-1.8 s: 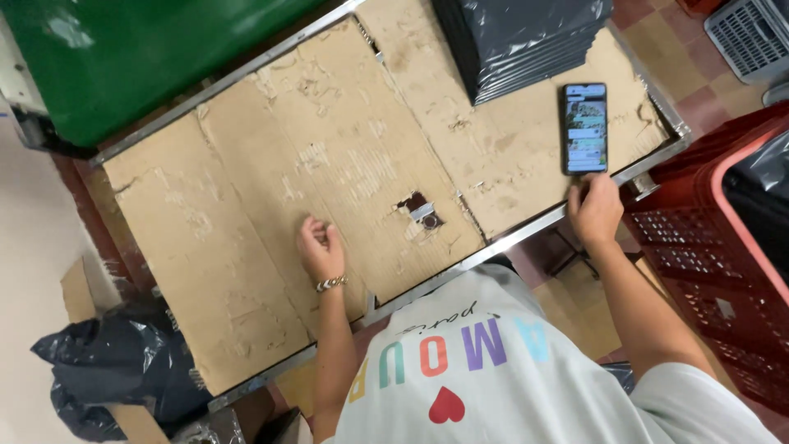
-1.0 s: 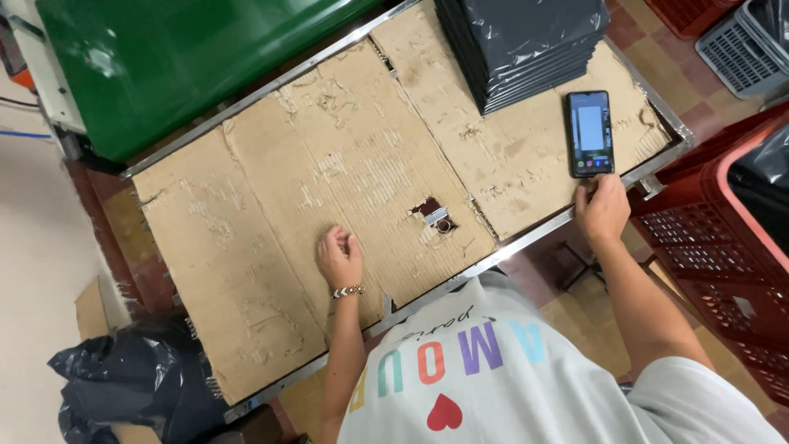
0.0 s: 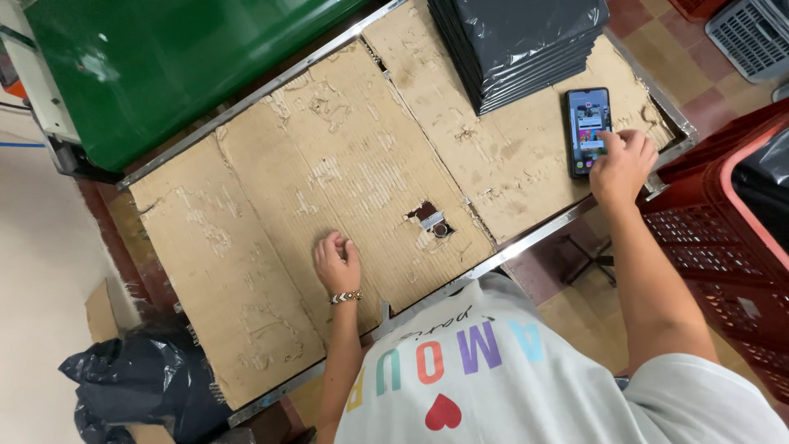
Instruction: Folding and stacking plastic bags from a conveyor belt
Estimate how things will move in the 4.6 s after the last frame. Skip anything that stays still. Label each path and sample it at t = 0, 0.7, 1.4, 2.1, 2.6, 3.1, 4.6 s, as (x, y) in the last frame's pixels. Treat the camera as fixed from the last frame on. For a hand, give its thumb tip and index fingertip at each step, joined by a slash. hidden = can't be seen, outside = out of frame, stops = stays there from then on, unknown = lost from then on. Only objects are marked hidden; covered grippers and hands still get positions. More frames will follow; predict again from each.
black plastic bag bunch: hidden hidden hidden outside (235, 42) (302, 165) (338, 200)
left hand: (347, 243)/(340, 235) (348, 244)/(342, 236) (294, 162)/(294, 165) (226, 109)/(249, 105) (237, 118)/(242, 124) (285, 319)/(271, 301) (357, 266)/(352, 259)
right hand: (611, 164)/(601, 133) (610, 163)/(614, 156) (453, 225)/(451, 209) (461, 224)/(457, 210) (435, 164)/(433, 160) (453, 126)/(441, 119) (442, 150)/(456, 142)

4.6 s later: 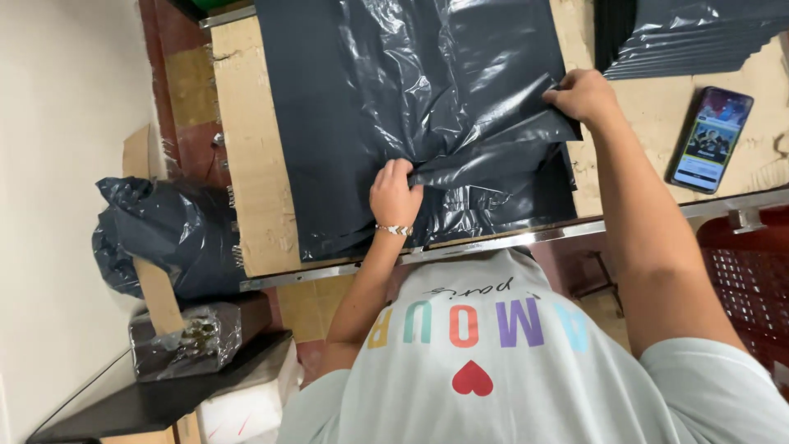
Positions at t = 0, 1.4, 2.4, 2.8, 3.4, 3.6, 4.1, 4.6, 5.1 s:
black plastic bag bunch: (419, 111) (415, 79) (437, 79) (419, 97) (405, 10) (412, 50) (404, 65) (412, 71) (419, 74)
left hand: (413, 184)/(412, 174) (312, 155)/(305, 158) (278, 197)/(278, 189) (215, 171)/(218, 155) (297, 152)/(290, 159) (303, 191)/(301, 199) (379, 166)/(344, 140) (399, 65)/(388, 26) (388, 51)/(379, 16)
right hand: (542, 100)/(559, 98) (544, 128)/(571, 120) (624, 86)/(628, 73) outside (560, 80)/(573, 95) (572, 120)/(585, 137) (500, 140)/(513, 98) (420, 74)/(416, 30) outside

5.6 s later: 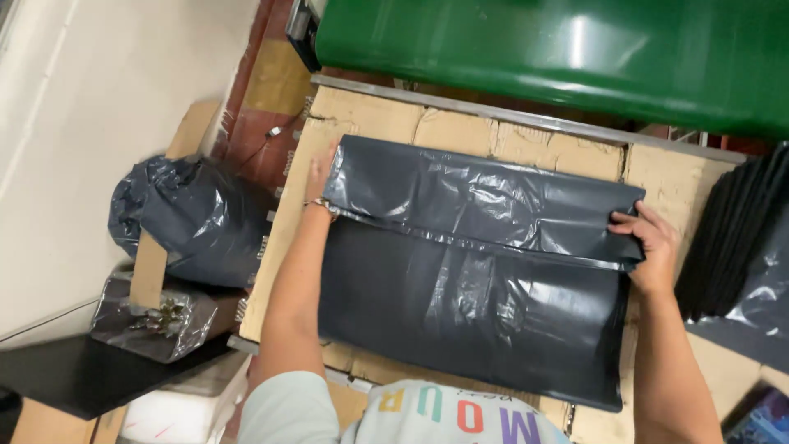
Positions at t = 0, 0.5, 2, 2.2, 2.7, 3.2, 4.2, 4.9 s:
black plastic bag bunch: (478, 265) (480, 266) (476, 288) (478, 289) (482, 286) (488, 333) (671, 377) outside
left hand: (338, 160)/(345, 138) (416, 180)/(415, 148) (400, 273)/(379, 238) (474, 279)/(478, 240) (380, 314)/(379, 308) (442, 273)/(447, 302) (619, 343)/(608, 320) (773, 207)/(741, 192)
right hand: (616, 247)/(612, 226) (544, 208)/(554, 174) (528, 311)/(569, 284) (467, 273)/(492, 239) (419, 343)/(429, 303) (477, 370)/(473, 356) (601, 392)/(598, 371) outside

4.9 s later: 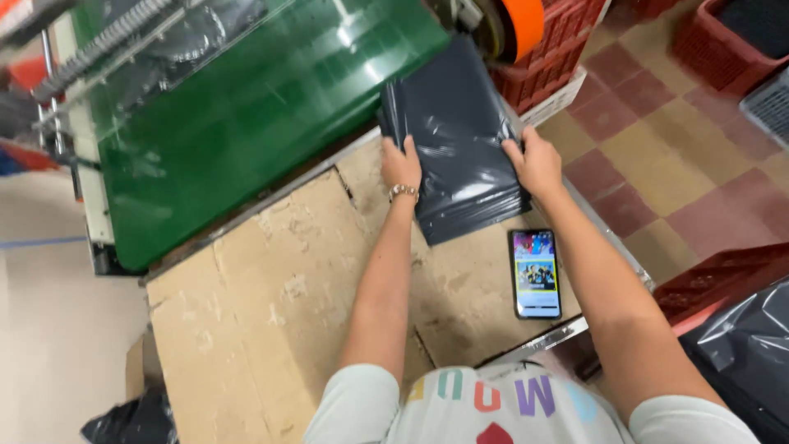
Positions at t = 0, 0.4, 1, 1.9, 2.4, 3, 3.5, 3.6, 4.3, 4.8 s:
black plastic bag bunch: (452, 123) (449, 125) (446, 139) stops
left hand: (409, 136)/(395, 141) (406, 161)/(384, 157) (294, 354)/(288, 353) (303, 355)/(303, 355) (286, 340)/(286, 342) (286, 338)/(286, 341) (285, 321)/(287, 320) (283, 302)/(284, 302) (249, 223)/(259, 227) (223, 222)/(247, 209)
right hand: (503, 141)/(519, 142) (508, 148)/(532, 135) (386, 307)/(385, 291) (371, 309)/(379, 278) (370, 306)/(379, 275) stops

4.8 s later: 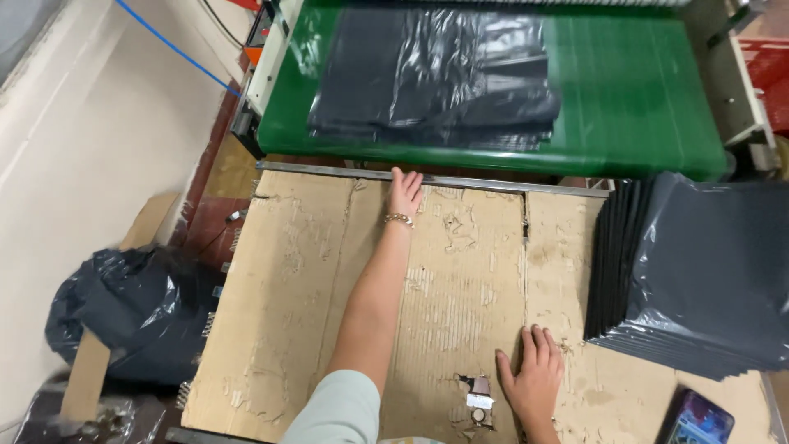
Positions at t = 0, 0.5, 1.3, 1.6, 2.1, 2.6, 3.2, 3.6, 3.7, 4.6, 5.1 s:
black plastic bag bunch: (434, 76) (428, 152) (438, 232) (413, 246) (406, 276) (402, 317) (418, 293) (428, 263) (429, 263) (431, 267) (427, 277)
left hand: (391, 170)/(405, 171) (378, 221)/(372, 229) (301, 156)/(299, 134) (269, 297)/(265, 304) (264, 353)/(261, 350) (321, 404)/(281, 378) (388, 195)/(390, 187) (416, 168)/(387, 175) (415, 177)/(387, 179) (416, 174)/(396, 167) (407, 163)/(392, 166)
right hand: (501, 354)/(525, 330) (536, 317)/(565, 294) (577, 291)/(572, 291) (558, 323)/(559, 320) (541, 368)/(557, 348) (493, 413)/(516, 381) (371, 304)/(377, 265) (364, 298)/(370, 263) (365, 297)/(371, 263) (389, 258)/(395, 227) (417, 203)/(426, 177)

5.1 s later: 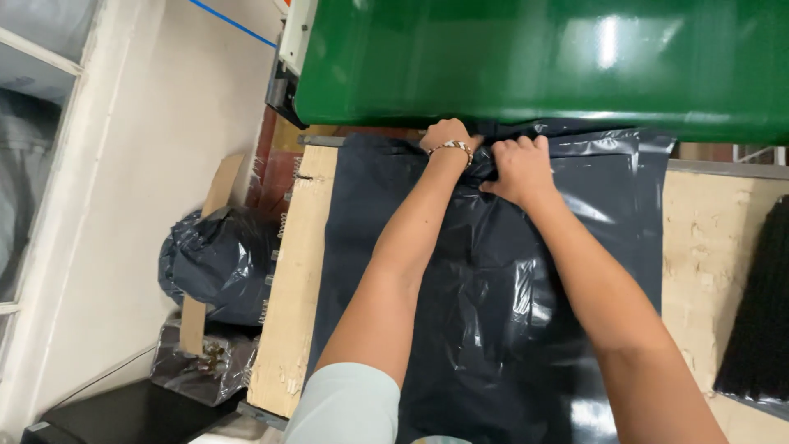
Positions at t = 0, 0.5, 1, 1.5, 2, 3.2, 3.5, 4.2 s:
black plastic bag bunch: (493, 284) (486, 281) (479, 292) (474, 277) (471, 261) (483, 276) (484, 316) (477, 356)
left hand: (475, 135)/(455, 137) (405, 95)/(417, 88) (446, 157)/(435, 109) (302, 128)/(300, 139) (261, 96)/(271, 91) (460, 260)/(463, 234) (391, 251)/(390, 221) (419, 264)/(416, 228)
right hand: (485, 189)/(499, 155) (487, 192)/(497, 197) (487, 174)/(486, 165) (556, 165)/(572, 143) (575, 143)/(592, 107) (607, 172)/(623, 155) (641, 272)/(653, 252) (493, 299)/(499, 257)

